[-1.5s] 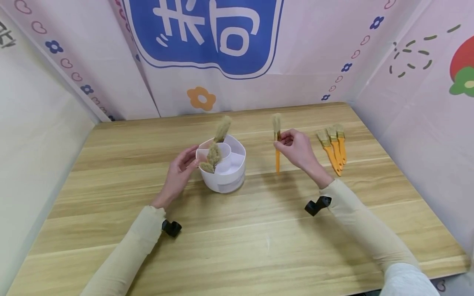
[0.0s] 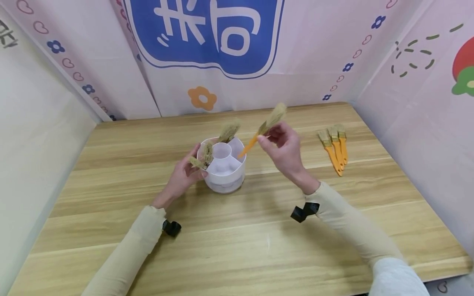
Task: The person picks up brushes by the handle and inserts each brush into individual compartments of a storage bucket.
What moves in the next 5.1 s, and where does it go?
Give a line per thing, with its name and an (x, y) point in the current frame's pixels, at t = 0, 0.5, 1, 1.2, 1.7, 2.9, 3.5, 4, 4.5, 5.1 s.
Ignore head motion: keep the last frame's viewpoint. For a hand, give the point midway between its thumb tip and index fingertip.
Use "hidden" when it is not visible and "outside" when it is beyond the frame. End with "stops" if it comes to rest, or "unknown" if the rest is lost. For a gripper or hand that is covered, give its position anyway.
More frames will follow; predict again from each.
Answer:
orange-handled paint brush: (261, 132) (229, 155) (226, 151) (222, 149) (210, 147) stops
orange-handled paint brush: (330, 150) (330, 150) (330, 150) (330, 150) (330, 150) hidden (331, 150) (327, 149) (322, 146) (308, 140)
right hand: (253, 134) (224, 155) (221, 153) (215, 149) (209, 150) (309, 143) (324, 148) (320, 148) (314, 143) (299, 136)

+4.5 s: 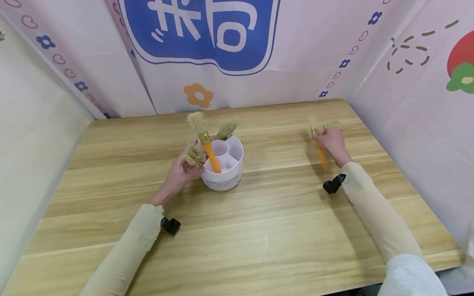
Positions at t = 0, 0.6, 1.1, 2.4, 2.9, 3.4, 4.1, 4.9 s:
orange-handled paint brush: (318, 144) (305, 138) (292, 136) (252, 130) (231, 125) (219, 138) (215, 142) (210, 145)
right hand: (310, 140) (296, 133) (283, 132) (244, 126) (224, 122) (213, 137) (209, 142) (209, 146)

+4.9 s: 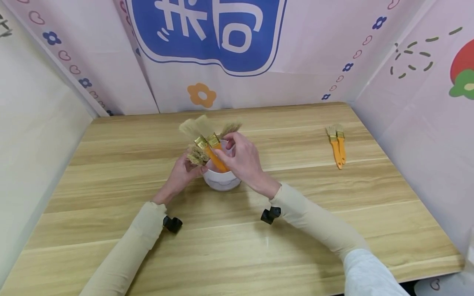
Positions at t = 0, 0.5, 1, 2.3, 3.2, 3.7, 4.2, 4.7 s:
orange-handled paint brush: (335, 146) (335, 146) (335, 146) (334, 146) (326, 135) (311, 132) (293, 130) (274, 130)
right hand: (213, 145) (222, 147) (253, 141) (328, 145) (318, 133) (304, 131) (286, 129) (268, 130)

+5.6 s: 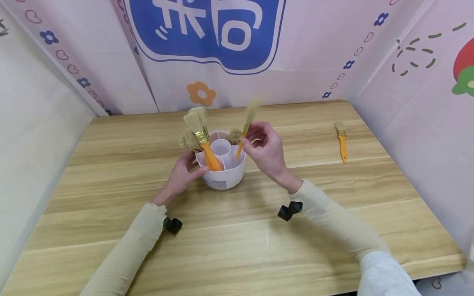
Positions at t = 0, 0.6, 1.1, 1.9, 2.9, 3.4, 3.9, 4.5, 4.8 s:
orange-handled paint brush: (245, 131) (234, 148) (225, 154) (225, 154) (234, 152) stops
right hand: (239, 135) (228, 153) (220, 160) (220, 160) (229, 158) (256, 148) (294, 137) (336, 138) (336, 145)

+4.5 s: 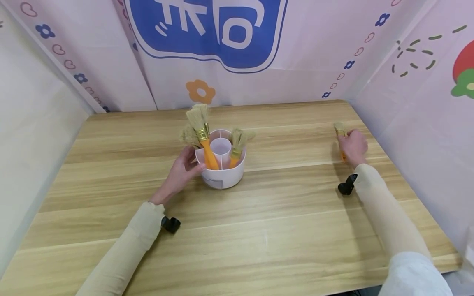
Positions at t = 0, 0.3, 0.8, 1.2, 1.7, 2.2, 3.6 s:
orange-handled paint brush: (342, 142) (341, 142) (340, 144) (330, 143) (314, 140) (305, 138) (252, 137)
right hand: (335, 138) (335, 145) (331, 146) (321, 142) (307, 140) (298, 140) (245, 142)

